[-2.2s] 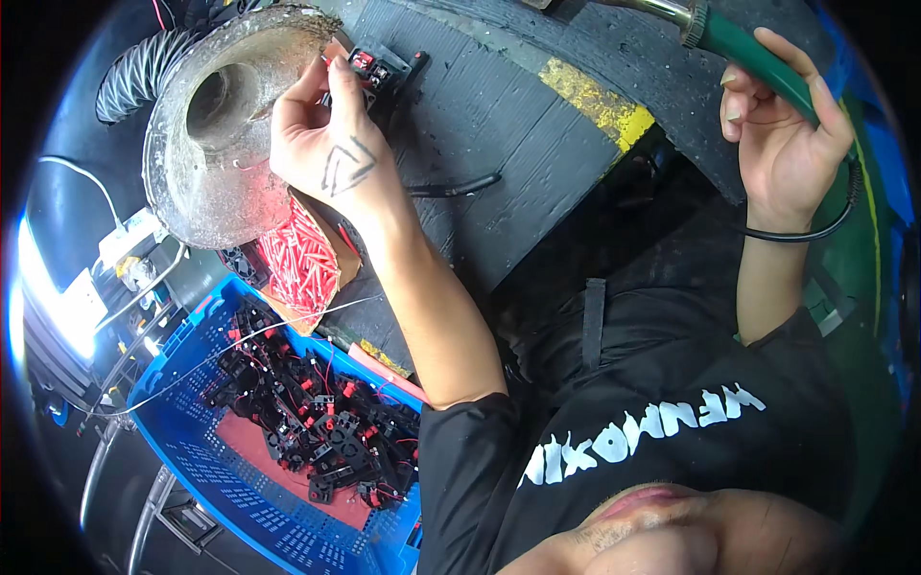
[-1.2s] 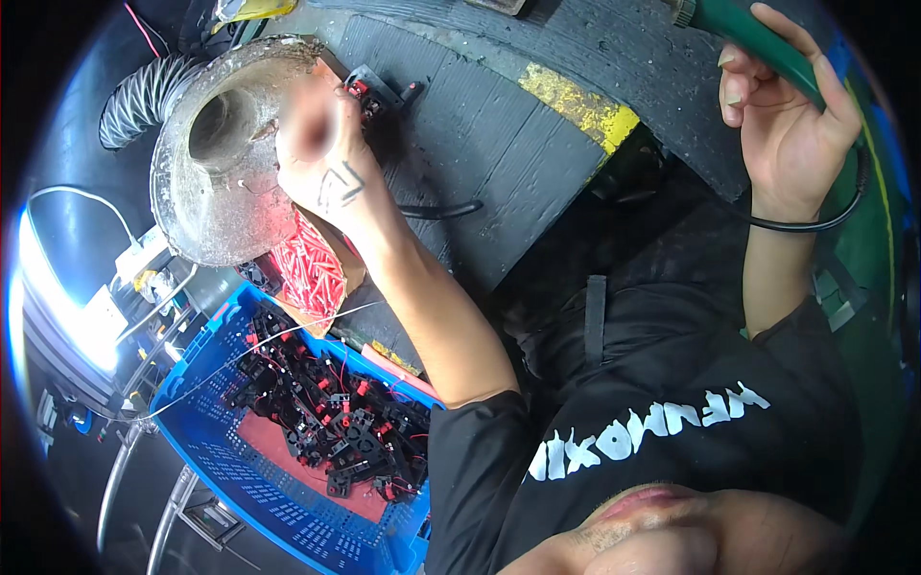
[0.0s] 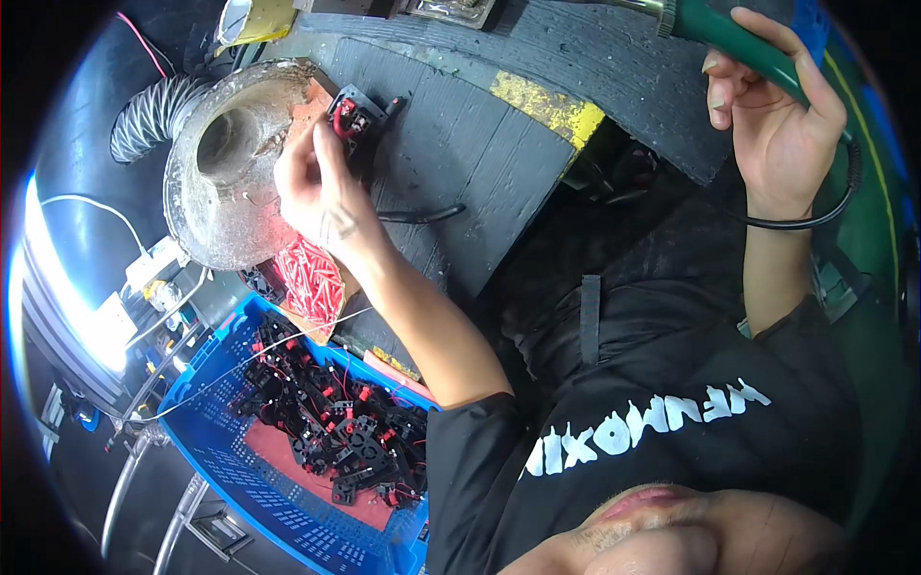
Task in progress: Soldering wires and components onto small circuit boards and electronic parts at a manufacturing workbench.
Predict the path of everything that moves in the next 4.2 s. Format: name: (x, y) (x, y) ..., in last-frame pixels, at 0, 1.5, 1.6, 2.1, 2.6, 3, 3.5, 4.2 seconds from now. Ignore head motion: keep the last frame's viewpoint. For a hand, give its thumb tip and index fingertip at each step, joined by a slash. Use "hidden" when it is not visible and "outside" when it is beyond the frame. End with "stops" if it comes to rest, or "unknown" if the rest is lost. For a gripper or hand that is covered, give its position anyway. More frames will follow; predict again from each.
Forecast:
soldering iron with green handle: (668, 16) (560, 18) (563, 16) (564, 11) outside outside stops
long silver solder wire: (269, 345) (214, 270) (219, 267) (233, 275) (245, 274) (256, 277) (263, 277) (266, 272)
left hand: (325, 126)/(327, 130) (341, 141)/(323, 132) (341, 140)/(321, 132) (338, 136)/(324, 130) (342, 135)/(328, 132) (342, 133)/(330, 128) stops
right hand: (809, 66)/(731, 13) outside outside outside outside outside outside outside

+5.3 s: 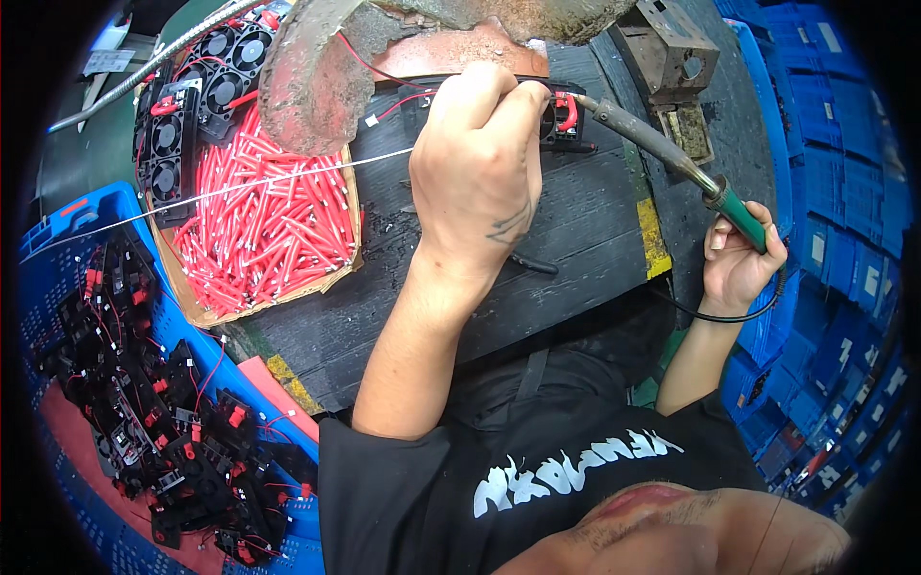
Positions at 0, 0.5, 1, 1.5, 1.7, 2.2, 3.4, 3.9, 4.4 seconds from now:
long silver solder wire: (276, 178) (278, 185) (274, 188) (282, 176) (279, 179) (275, 185) (271, 188) (262, 196) (260, 204)

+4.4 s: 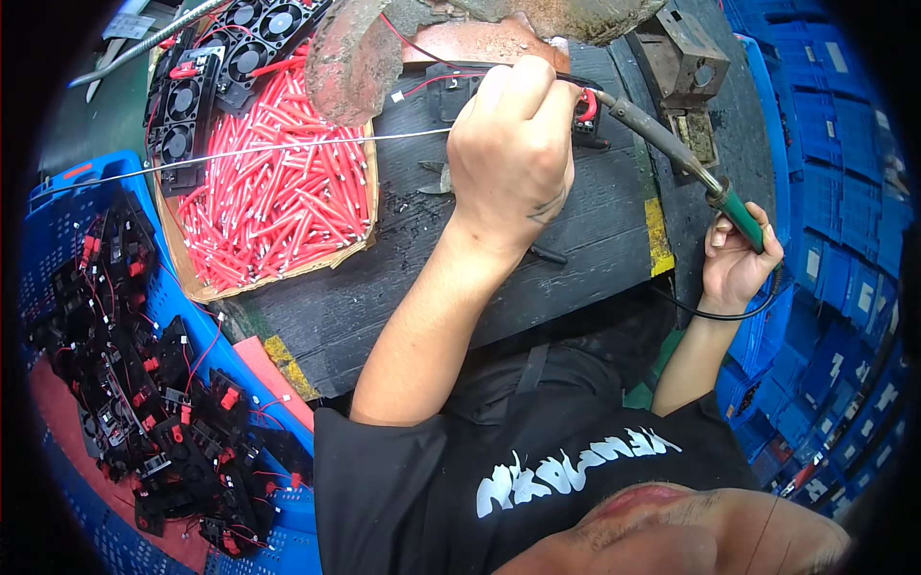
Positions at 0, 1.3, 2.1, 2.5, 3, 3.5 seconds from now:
soldering iron with green handle: (702, 174) (719, 224) (691, 237) (700, 250) (688, 229) (677, 208)
black dual-fan module with red wires: (578, 115) (578, 115) (549, 103) (530, 82) (575, 204) (104, 204)
long silver solder wire: (302, 144) (389, 252) (201, 402) stops
left hand: (565, 109)/(566, 98) (550, 68)/(534, 33) (518, 96)/(520, 54) (485, 104)/(506, 55) (479, 257)/(487, 125) (112, 180)/(96, 181)
right hand: (770, 230)/(747, 199) (771, 294)/(758, 261) (735, 307)/(722, 271) (734, 319)/(724, 286) (731, 301)/(720, 268) (731, 285)/(717, 254)

